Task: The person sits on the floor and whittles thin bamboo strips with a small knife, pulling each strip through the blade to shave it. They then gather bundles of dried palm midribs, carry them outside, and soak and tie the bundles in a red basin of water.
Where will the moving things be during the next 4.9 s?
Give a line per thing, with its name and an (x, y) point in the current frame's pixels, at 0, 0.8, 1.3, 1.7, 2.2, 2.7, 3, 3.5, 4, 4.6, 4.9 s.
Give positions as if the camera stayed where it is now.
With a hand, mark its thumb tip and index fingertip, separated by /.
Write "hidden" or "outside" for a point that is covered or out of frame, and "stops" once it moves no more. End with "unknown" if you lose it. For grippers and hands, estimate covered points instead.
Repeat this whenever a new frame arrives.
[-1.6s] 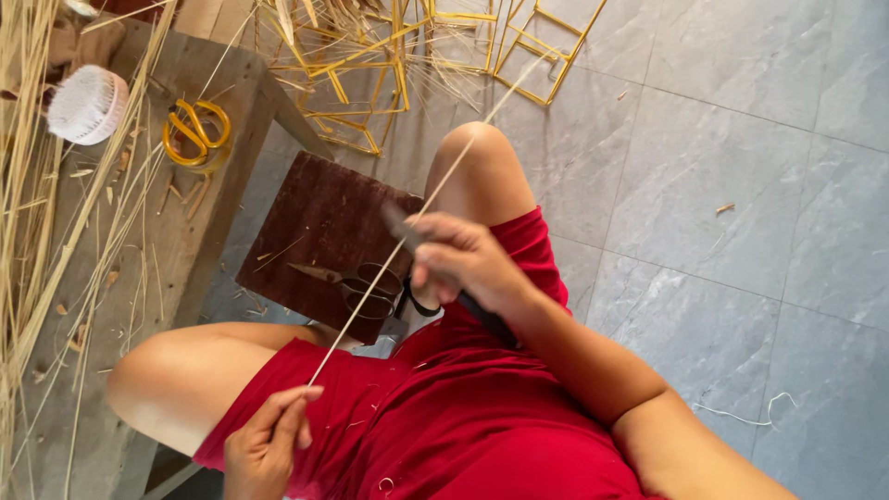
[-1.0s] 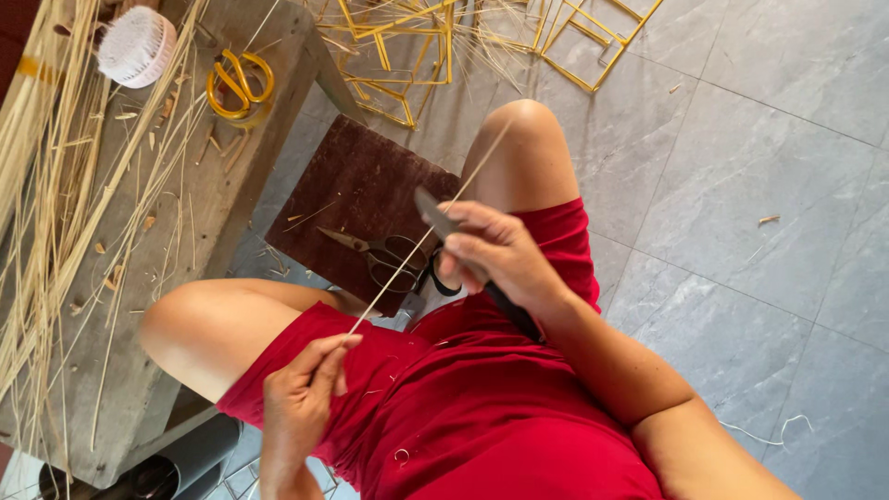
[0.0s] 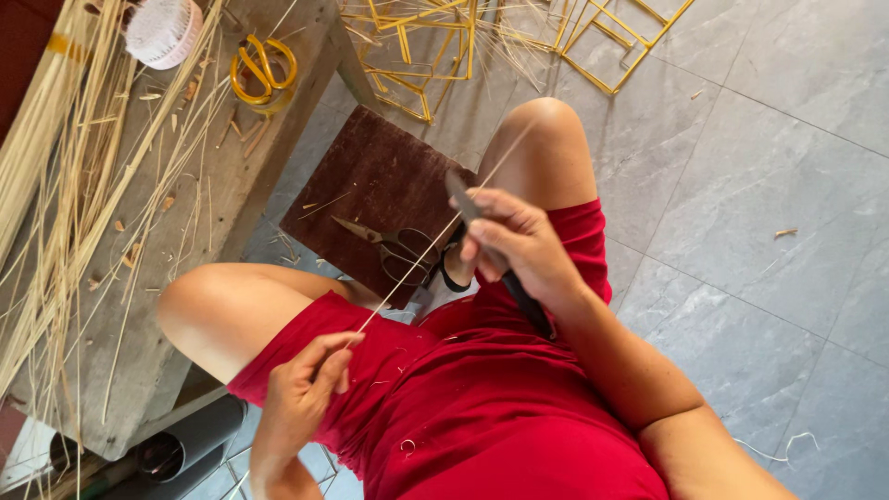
thin bamboo strip: (396, 287) (385, 303) (372, 294) (392, 297) (349, 271) (403, 295) (405, 292) (375, 300) (400, 280) (400, 288) (404, 292)
black-handled knife: (497, 257) (581, 205) (498, 277) (503, 254) (564, 234) (510, 262) (495, 280) (521, 224) (498, 258) (470, 279) (507, 256)
left hand: (345, 351)/(359, 337) (310, 374)/(326, 367) (334, 347)/(350, 342) (329, 370)/(345, 363) (288, 378)/(304, 366) (374, 332)/(388, 326) (387, 317)/(400, 312) (368, 315)/(377, 306) (381, 311)/(390, 304) (381, 315)/(387, 304) (384, 320)/(392, 310)
right hand: (478, 225)/(462, 202) (578, 161)/(569, 137) (480, 251)/(459, 218) (485, 220)/(467, 199) (549, 187)/(537, 152) (477, 233)/(458, 209) (467, 241)/(452, 218) (473, 180)/(470, 158) (459, 208)/(452, 193) (456, 253)/(439, 234) (483, 220)/(467, 195)

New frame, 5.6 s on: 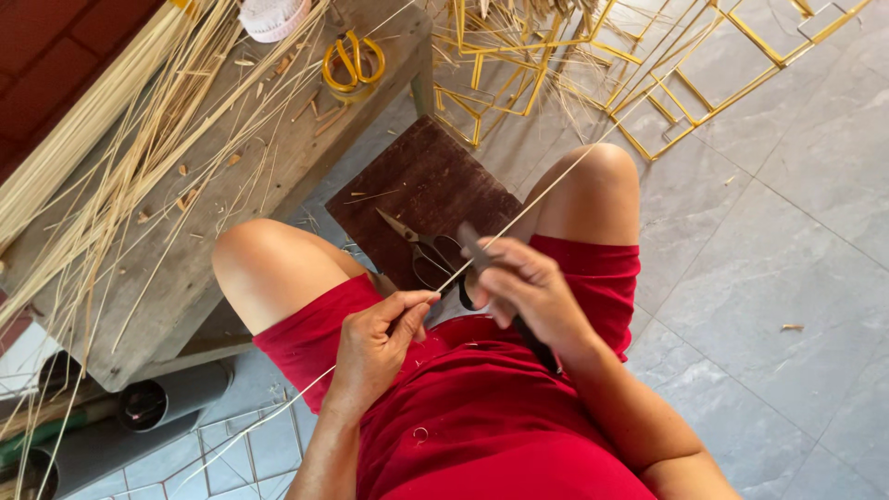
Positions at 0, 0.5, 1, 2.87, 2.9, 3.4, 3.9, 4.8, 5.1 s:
thin bamboo strip: (447, 282) (439, 285) (436, 290) outside outside hidden hidden hidden hidden
black-handled knife: (508, 300) (525, 285) (539, 277) (514, 187) (513, 188) (501, 179) (499, 173) (461, 158) (333, 106)
left hand: (425, 308)/(433, 296) (415, 310)/(422, 300) (412, 313)/(420, 303) outside outside unknown
right hand: (490, 271)/(477, 249) (507, 258)/(491, 234) (518, 248)/(503, 224) (486, 152)/(474, 143) (485, 152)/(473, 142) (473, 147)/(463, 142) (472, 145)/(463, 140) (461, 111)/(454, 117) (465, 126)/(455, 124)

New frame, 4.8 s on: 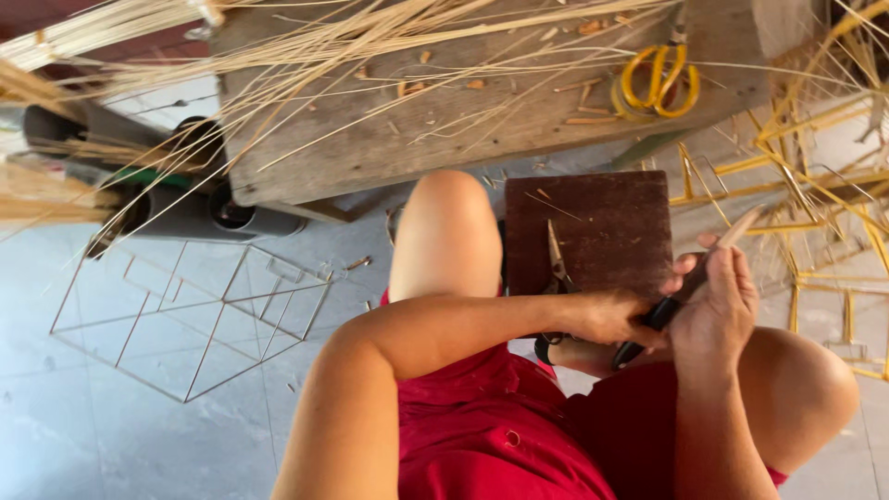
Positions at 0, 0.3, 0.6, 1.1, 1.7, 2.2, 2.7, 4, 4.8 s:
black-handled knife: (683, 289) (596, 125) (518, 92) (480, 102) (473, 95) stops
dark metal scissors: (558, 275) (558, 275) (558, 275) (558, 275) (558, 275) (558, 275) (551, 286) (602, 107) (572, 25)
left hand: (681, 337)/(673, 300) (629, 149)/(631, 161) (557, 118)/(510, 97) (541, 121)/(505, 81) (394, 354)/(384, 341) (419, 232)/(406, 215) (468, 253)/(471, 243) (506, 373)/(499, 373) (456, 234)/(477, 226)
right hand: (727, 250)/(712, 246) (712, 260)/(701, 247) (686, 267)/(681, 258) (713, 286)/(709, 270) (837, 443)/(850, 437) (747, 393)/(746, 388) (537, 315)/(566, 283) (579, 142)/(605, 92) (837, 428)/(832, 419)

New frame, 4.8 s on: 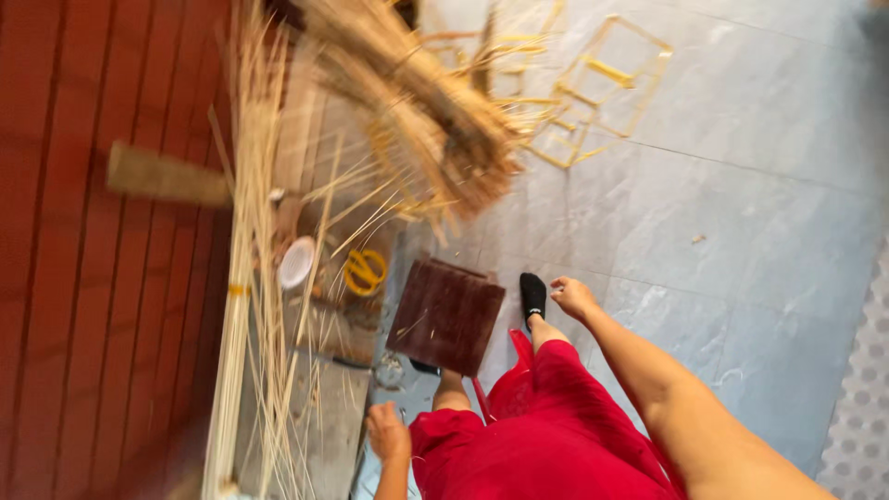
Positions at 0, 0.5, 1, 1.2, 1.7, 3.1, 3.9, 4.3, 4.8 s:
left hand: (403, 408)/(403, 396) (523, 301)/(525, 275) (684, 199)/(689, 184) (593, 219)/(592, 208) (549, 137)/(539, 141) outside outside outside outside
right hand: (543, 287)/(545, 275) (711, 284)/(755, 273) (804, 310)/(848, 312) (778, 331)/(808, 334) (848, 226)/(845, 219) outside outside outside outside

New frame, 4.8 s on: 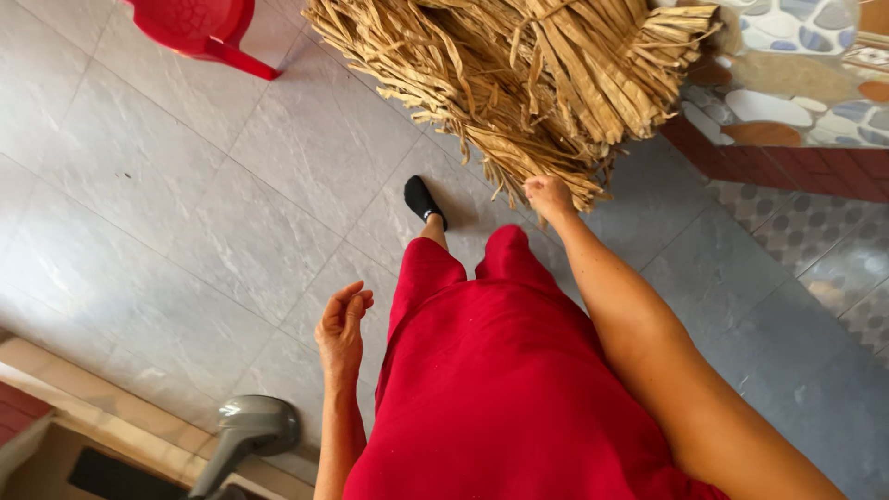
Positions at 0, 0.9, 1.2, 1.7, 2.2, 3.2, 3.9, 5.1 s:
tied bundle of dried palm midribs: (493, 97) (480, 91) (483, 89) (487, 93) (479, 29) outside (597, 19) (811, 490)
left hand: (359, 297)/(362, 286) (356, 258)/(360, 253) (370, 252)/(374, 249) (370, 244)/(373, 240) (440, 146)/(446, 144) outside/(566, 6) outside/(597, 10) (710, 354)/(717, 346)
right hand: (517, 177)/(514, 174) (488, 134)/(510, 91) (487, 136)/(514, 99) (491, 132)/(520, 104) (478, 54)/(493, 56) (597, 49)/outside (608, 232)/(587, 210) outside/(628, 496)

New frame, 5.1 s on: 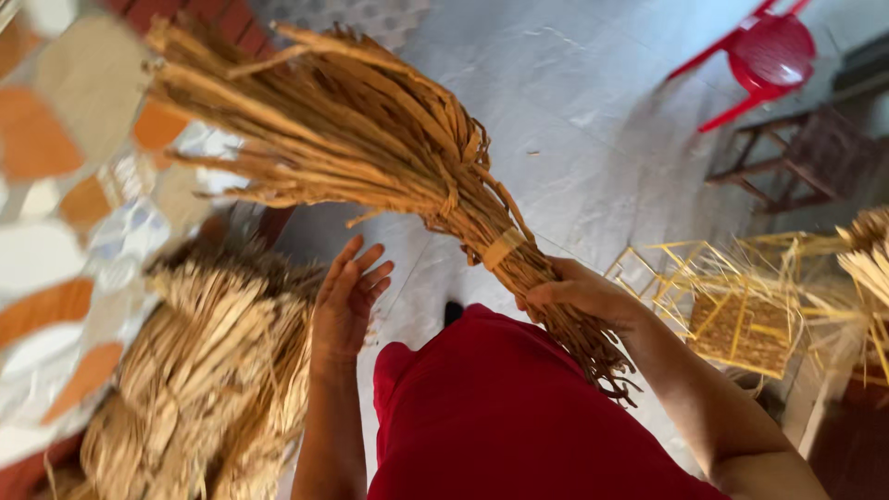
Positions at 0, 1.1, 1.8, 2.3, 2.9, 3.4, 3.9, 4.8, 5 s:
tied bundle of dried palm midribs: (424, 187) (713, 34) outside outside outside outside outside outside outside
left hand: (351, 267)/(359, 242) (561, 16)/(564, 20) outside outside outside outside outside outside outside
right hand: (526, 298)/(516, 293) (703, 96)/(678, 118) outside outside outside outside outside outside outside

